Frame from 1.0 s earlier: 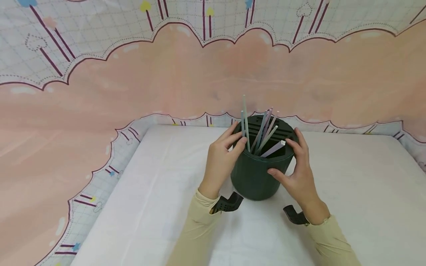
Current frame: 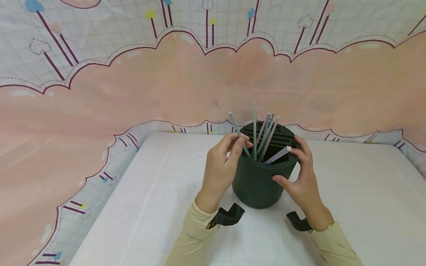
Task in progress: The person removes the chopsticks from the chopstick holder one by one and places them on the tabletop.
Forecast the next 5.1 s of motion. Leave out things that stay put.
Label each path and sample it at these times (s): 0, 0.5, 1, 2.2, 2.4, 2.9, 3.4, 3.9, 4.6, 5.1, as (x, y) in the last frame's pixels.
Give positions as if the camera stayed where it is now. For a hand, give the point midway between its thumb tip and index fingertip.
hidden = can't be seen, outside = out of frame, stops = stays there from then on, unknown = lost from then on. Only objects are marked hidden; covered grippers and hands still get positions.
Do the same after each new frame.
light blue chopstick: (240, 136) (227, 137) (203, 138) (227, 185) (225, 188) stops
purple chopstick: (276, 157) (276, 157) (276, 157) (276, 157) (276, 157) (276, 157) (276, 157) (276, 157) (259, 150) (253, 151)
left hand: (243, 141) (227, 137) (192, 128) (223, 163) (222, 167) (221, 172) (222, 154) (239, 143) (256, 154) (253, 155)

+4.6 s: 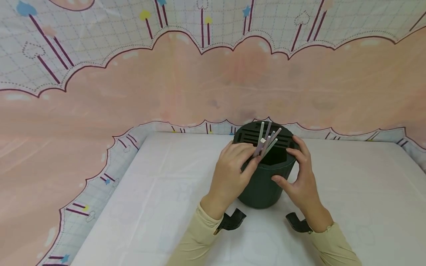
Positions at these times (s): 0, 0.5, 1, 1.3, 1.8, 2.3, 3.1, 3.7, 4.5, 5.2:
purple chopstick: (258, 151) (252, 151) (220, 150) (188, 147) (215, 152) (219, 168) (216, 188) (217, 191) stops
left hand: (255, 155) (252, 156) (221, 146) (185, 140) (211, 139) (218, 151) (214, 166) (215, 164) (223, 146) (234, 146)

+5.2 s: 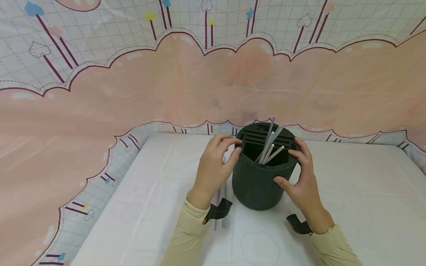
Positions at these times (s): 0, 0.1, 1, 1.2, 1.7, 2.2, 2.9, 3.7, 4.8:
pale green chopstick: hidden (270, 142) (266, 148) (264, 151) (249, 150) (187, 143) (218, 151) (213, 177) (212, 191)
left hand: (237, 146) (241, 147) (259, 159) (260, 157) (251, 152) (197, 139) (216, 140) (212, 162) (213, 163)

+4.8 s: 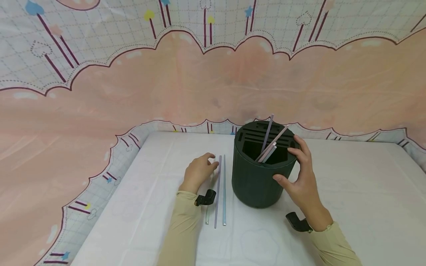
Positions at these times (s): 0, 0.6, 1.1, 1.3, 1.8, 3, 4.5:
pink chopstick: (266, 154) (266, 154) (266, 154) (266, 154) (265, 154) (231, 152) (216, 151)
left hand: (212, 160) (219, 142) (237, 143) (247, 149) (259, 160) (230, 153) (215, 138)

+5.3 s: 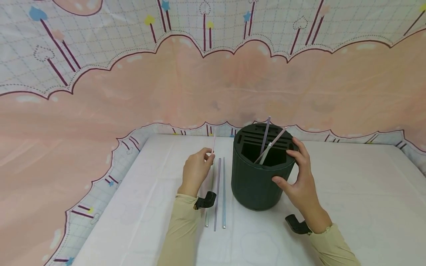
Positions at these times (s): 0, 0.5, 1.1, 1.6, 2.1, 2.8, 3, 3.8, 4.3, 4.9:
pink chopstick: (210, 168) (206, 182) (205, 190) stops
pale green chopstick: (264, 154) (264, 154) (264, 154) (264, 154) (264, 154) (264, 154) (264, 154) (266, 154) (254, 151) (206, 142)
left hand: (209, 153) (207, 165) (207, 169) (216, 160) (228, 147) (244, 152) (253, 156) (261, 160) (254, 158) (206, 140)

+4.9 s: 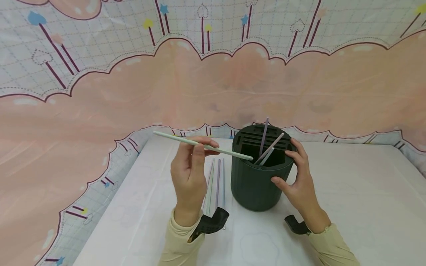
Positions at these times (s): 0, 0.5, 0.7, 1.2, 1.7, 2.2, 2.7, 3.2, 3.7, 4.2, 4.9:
pale green chopstick: (203, 146) (186, 142) (195, 143) (203, 162) (201, 173) (200, 188) stops
light blue chopstick: (266, 157) (266, 157) (266, 157) (266, 157) (266, 157) (266, 157) (266, 157) (266, 157) (266, 157) (265, 160) (255, 152)
left hand: (203, 143) (181, 134) (192, 134) (203, 146) (201, 153) (201, 167) (201, 169) (209, 151) (242, 149) (262, 164) (254, 158)

